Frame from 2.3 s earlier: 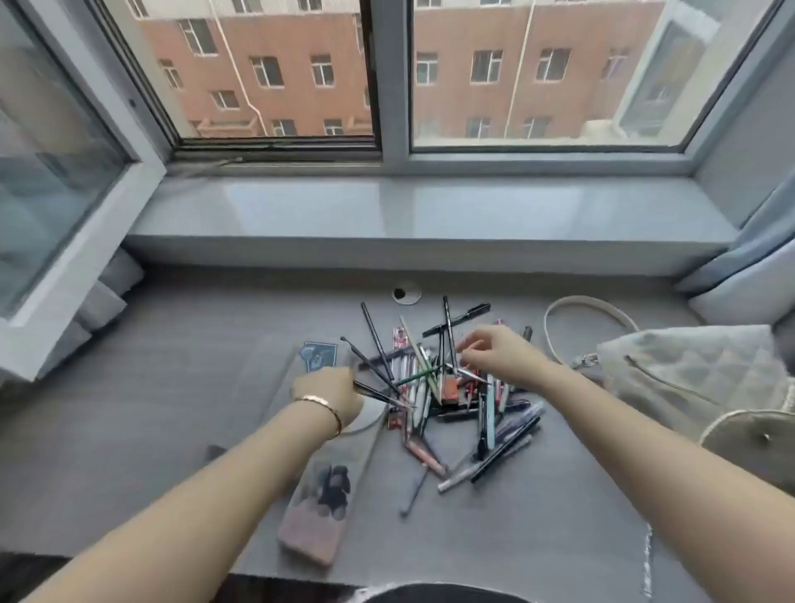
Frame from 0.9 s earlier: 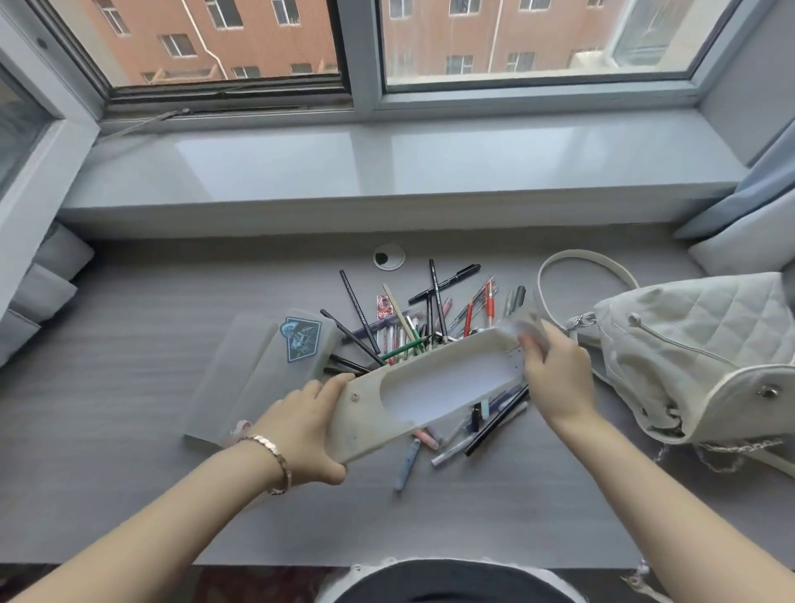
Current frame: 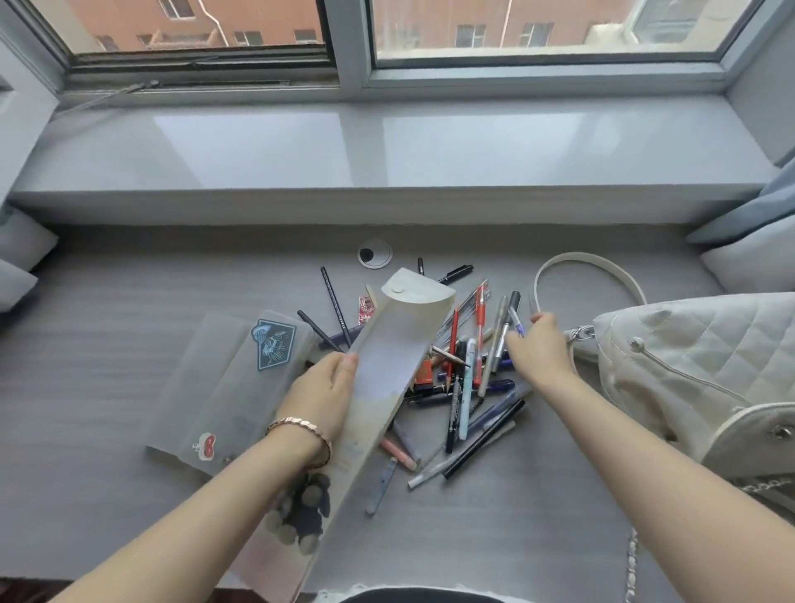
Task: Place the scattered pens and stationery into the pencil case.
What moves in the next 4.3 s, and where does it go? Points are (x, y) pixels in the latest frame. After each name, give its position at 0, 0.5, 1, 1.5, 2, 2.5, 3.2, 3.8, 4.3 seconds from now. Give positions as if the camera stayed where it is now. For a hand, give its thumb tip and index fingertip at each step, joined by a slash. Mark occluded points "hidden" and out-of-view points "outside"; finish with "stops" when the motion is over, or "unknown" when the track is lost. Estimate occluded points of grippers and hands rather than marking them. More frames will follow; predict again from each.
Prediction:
long pencil case with bear print and snap flap: (352, 438) (347, 444) (344, 462) (338, 463) (354, 483) (337, 463) (326, 473) (339, 468) (343, 471)
clear pen with black cap: (506, 329) (480, 321) (386, 379) (349, 376) (403, 418) (379, 382) (369, 399) (384, 394) (390, 398)
clear pen with blue cap: (517, 322) (515, 286) (416, 377) (492, 369) (423, 371) (369, 384) (357, 401) (372, 396) (379, 399)
black pen and translucent grey pen pair: (475, 445) (475, 445) (475, 445) (475, 445) (475, 445) (475, 445) (475, 430) (493, 411) (491, 448)
left hand: (349, 349)/(354, 374) (342, 356)/(349, 374) (344, 371)/(346, 396) (325, 375)/(336, 398) (351, 392)/(360, 407) (326, 371)/(324, 411) (314, 390)/(321, 423) (328, 383)/(331, 419) (333, 385)/(339, 417)
right hand: (517, 334)/(529, 321) (484, 293)/(482, 308) (398, 378)/(400, 373) (461, 325)/(446, 376) (404, 358)/(434, 309) (506, 392)/(504, 393) (485, 395)/(505, 390) (546, 354)/(535, 336) (476, 427)/(467, 406)

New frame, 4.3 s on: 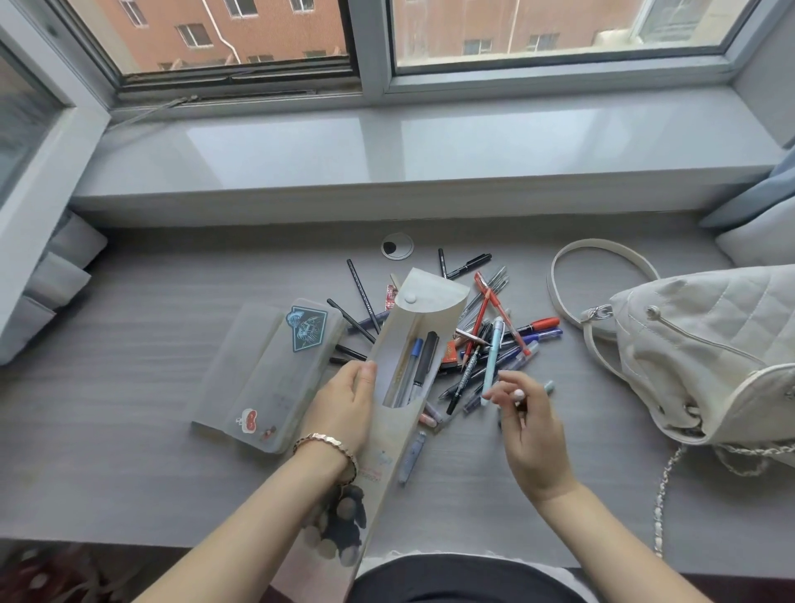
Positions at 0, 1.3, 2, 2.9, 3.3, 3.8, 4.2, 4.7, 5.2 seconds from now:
long pencil case with bear print and snap flap: (378, 438) (397, 438) (380, 420) (399, 438) (409, 438) (391, 412) (393, 395) (382, 396) (402, 411)
clear pen with blue cap: (410, 370) (435, 372) (411, 350) hidden hidden (430, 345) (425, 335) (419, 337) hidden
black pen and translucent grey pen pair: (519, 400) (438, 370) (415, 349) (436, 372) (432, 358) (428, 342) (426, 329) (418, 329) (437, 352)
mint pen and black pen bunch: (484, 364) (484, 364) (484, 365) (490, 315) (441, 372) (408, 338) (404, 327) (398, 329) (423, 344)
red gel pen: (503, 315) (503, 315) (503, 315) hidden hidden (494, 284) (529, 272) (534, 304) (506, 279)
black marker with red cap: (523, 331) (523, 331) (523, 331) (523, 331) (523, 331) (509, 329) (503, 328) (499, 327) (483, 257)
left hand: (367, 358)/(374, 387) (387, 357)/(385, 391) (362, 341)/(367, 373) (398, 361)/(399, 386) (406, 359)/(412, 374) (380, 333)/(386, 358) (378, 326)/(388, 348) (373, 326)/(384, 340) (398, 338)/(402, 364)
right hand: (504, 388)/(493, 374) (541, 387)/(559, 383) (475, 320)/(477, 317) (467, 312)/(473, 311) (447, 316)/(454, 311) (501, 289)/(496, 279) (530, 299)/(532, 291) (518, 320)/(522, 323) (485, 262)/(494, 241)

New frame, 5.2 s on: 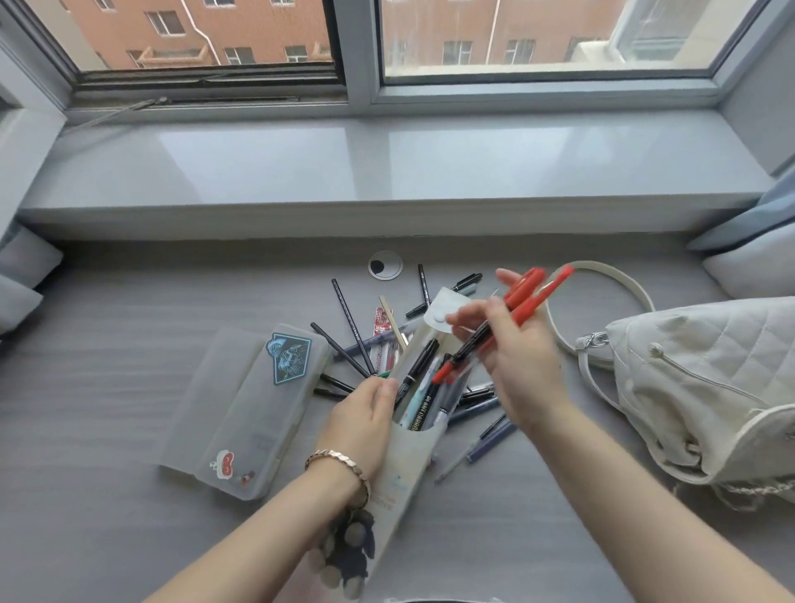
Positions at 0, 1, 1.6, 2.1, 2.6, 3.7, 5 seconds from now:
long pencil case with bear print and snap flap: (395, 458) (387, 464) (389, 477) (403, 489) (404, 492) (358, 474) (299, 394)
mint pen and black pen bunch: (417, 383) (391, 379) (395, 388) (421, 396) (413, 377) (361, 375) (299, 329)
red gel pen: (509, 321) (432, 396) (435, 407) (462, 426) (450, 449) (389, 406) (299, 309)
black marker with red cap: (497, 317) (408, 384) (409, 395) (437, 409) (432, 416) (368, 394) (274, 305)
translucent purple pen: (493, 439) (501, 441) (530, 437) (519, 378) hidden (384, 393) (306, 324)
dark blue pen: (475, 409) (475, 409) (475, 409) (509, 389) (428, 432) (376, 400) (303, 330)
thin clear pen refill: (465, 455) (465, 455) (465, 455) (465, 455) (465, 455) (459, 357) hidden
left hand: (390, 376)/(395, 404) (371, 381)/(384, 396) (372, 392)/(386, 404) (397, 401)/(403, 422) (394, 397)/(401, 428) (341, 389)/(350, 410) (274, 333)/(288, 356)
right hand: (486, 298)/(496, 277) (530, 406)/(556, 395) (496, 381)/(500, 394) (522, 323)/(536, 293) (451, 389)/(438, 372) (429, 355)/(426, 374) (376, 326)/(388, 321)

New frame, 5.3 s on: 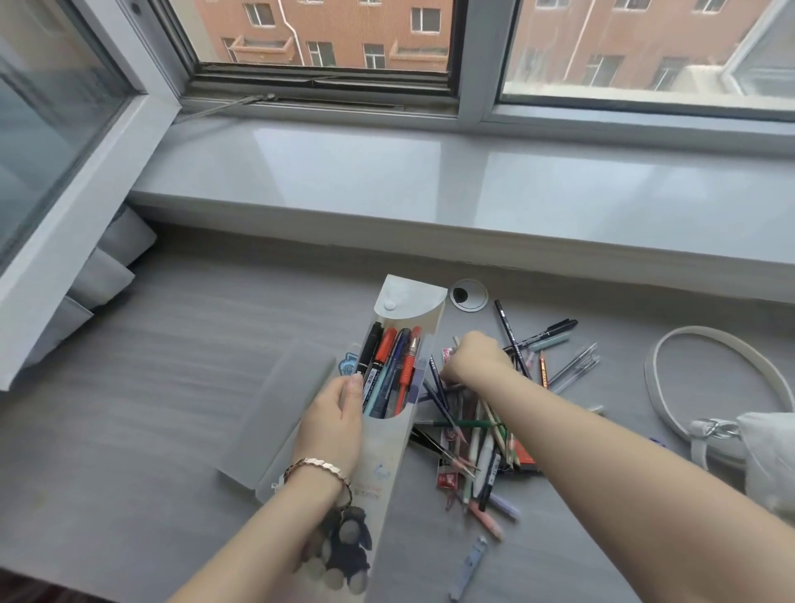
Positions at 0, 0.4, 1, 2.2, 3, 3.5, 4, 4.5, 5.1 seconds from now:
long pencil case with bear print and snap flap: (375, 448) (384, 463) (469, 546) (413, 519) (411, 530) (455, 579) (470, 583) (480, 586) (480, 597)
mint pen and black pen bunch: (371, 361) (384, 369) (486, 422) (420, 415) (421, 424) (479, 456) (479, 451) (496, 451) (502, 458)
red gel pen: (407, 370) (422, 382) hidden hidden hidden hidden hidden hidden hidden
black marker with red cap: (379, 361) (393, 369) (498, 431) (431, 414) (434, 425) (493, 462) (493, 459) (508, 467) (510, 471)
translucent purple pen: (393, 369) (408, 380) hidden (443, 425) (446, 435) (509, 473) hidden hidden hidden
dark blue pen: (388, 375) (401, 387) hidden (437, 432) (440, 442) (501, 480) hidden hidden hidden
red and clear refill packet: (450, 416) (554, 388) hidden (660, 583) outside hidden hidden hidden hidden
white pen with blue cap: (765, 564) (765, 564) (765, 564) (591, 433) (654, 496) (644, 505) (749, 477) (641, 531) (573, 546)
glossy black pen: (549, 472) (549, 472) (549, 472) (549, 472) (579, 483) (554, 532) (502, 494) (523, 496) (527, 513)
left hand: (353, 372)/(368, 391) (364, 379)/(378, 408) (462, 438)/(475, 462) (400, 422)/(410, 462) (403, 432)/(411, 466) (457, 467)/(467, 499) (455, 468)/(458, 521) (475, 472)/(477, 490) (477, 484)/(481, 495)
right hand: (449, 364)/(459, 365) (483, 305)/(497, 320) (522, 425)/(536, 427) (559, 437)/(573, 453) (587, 480)/(594, 472) (556, 476)/(622, 504) (693, 394)/(628, 391) (560, 450)/(613, 410) (509, 485)/(536, 409)

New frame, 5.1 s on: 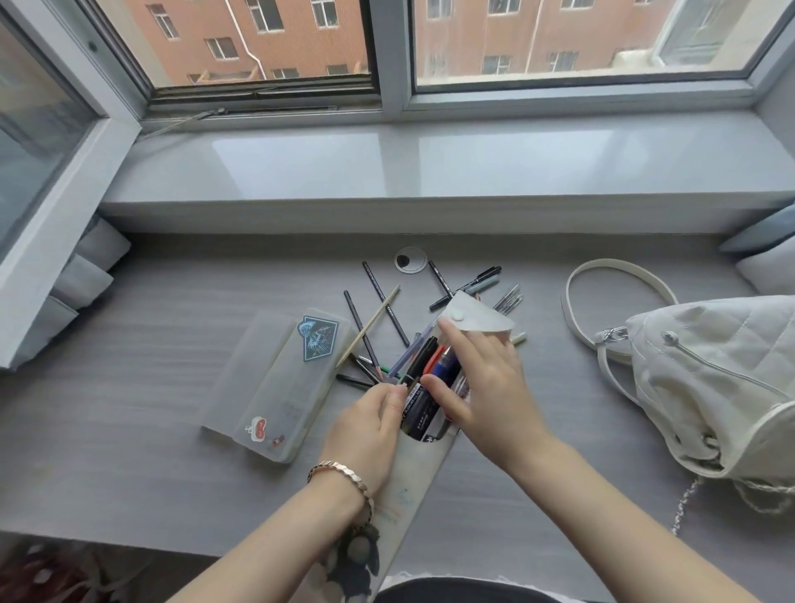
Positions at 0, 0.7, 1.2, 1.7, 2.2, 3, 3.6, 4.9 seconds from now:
long pencil case with bear print and snap flap: (407, 468) (406, 473) (411, 476) (411, 475) (398, 455) (398, 464) (393, 472) (411, 403)
mint pen and black pen bunch: (420, 363) (420, 364) (425, 369) (428, 365) (405, 357) (410, 366) (421, 387) hidden
black marker with red cap: (427, 372) (427, 379) (444, 383) (439, 377) (417, 366) (421, 376) (428, 395) (473, 372)
red and clear refill packet: (452, 400) (457, 406) (461, 416) (462, 410) (454, 367) (445, 409) (464, 426) hidden
white pen with blue cap: (437, 379) (431, 397) (445, 402) (442, 396) (427, 374) (431, 384) (436, 407) (474, 384)
glossy black pen: (433, 393) (436, 405) (450, 410) (447, 407) (431, 385) (436, 396) (445, 411) hidden
left hand: (399, 383)/(408, 396) (401, 384)/(405, 395) (404, 386)/(410, 400) (402, 384)/(410, 395) (385, 374)/(389, 410) (388, 378)/(393, 399) (441, 440)/(411, 417) (390, 453)/(369, 369)
right hand: (420, 375)/(438, 317) (437, 345)/(435, 317) (462, 338)/(439, 330) (453, 328)/(445, 327) (499, 307)/(479, 296) (470, 353)/(463, 340) (460, 377)/(495, 316) (470, 387)/(477, 383)

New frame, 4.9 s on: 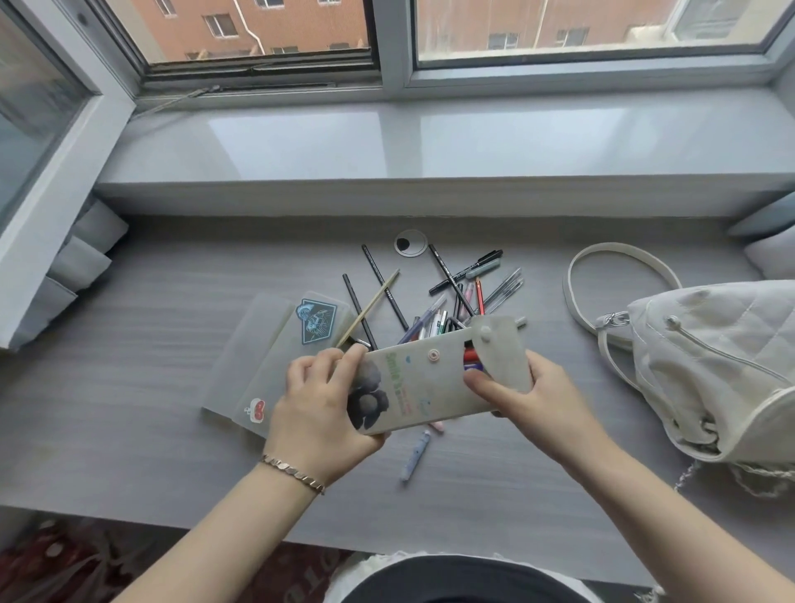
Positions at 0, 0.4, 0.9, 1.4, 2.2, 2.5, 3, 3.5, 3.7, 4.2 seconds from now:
long pencil case with bear print and snap flap: (407, 385) (407, 409) (401, 418) (410, 414) (421, 399) (423, 402) (432, 403) (430, 395) (421, 389) (416, 409)
black marker with red cap: (471, 356) (473, 394) (468, 403) (476, 399) (481, 371) (490, 374) (493, 379) hidden hidden hidden
red and clear refill packet: hidden (482, 432) (478, 440) (486, 435) (498, 415) (502, 408) (503, 412) (499, 394) (497, 387) hidden
white pen with blue cap: (472, 367) (468, 406) (459, 414) (468, 411) (478, 382) (482, 388) (488, 392) hidden hidden hidden
left hand: (386, 434)/(366, 351) (364, 456)/(365, 368) (364, 466)/(363, 379) (361, 465)/(363, 379) (388, 441)/(375, 359) (388, 450)/(375, 368) (384, 463)/(381, 382) (397, 438)/(381, 357) (406, 441)/(377, 358) (386, 458)/(377, 367)
right hand: (467, 370)/(475, 366) (496, 389)/(480, 385) (488, 393)/(498, 386) (498, 415)/(499, 397) (494, 395)/(479, 356) (513, 361)/(510, 354) (511, 373)/(495, 373) (494, 398)/(456, 363) (519, 354)/(497, 317) (507, 407)/(486, 378)

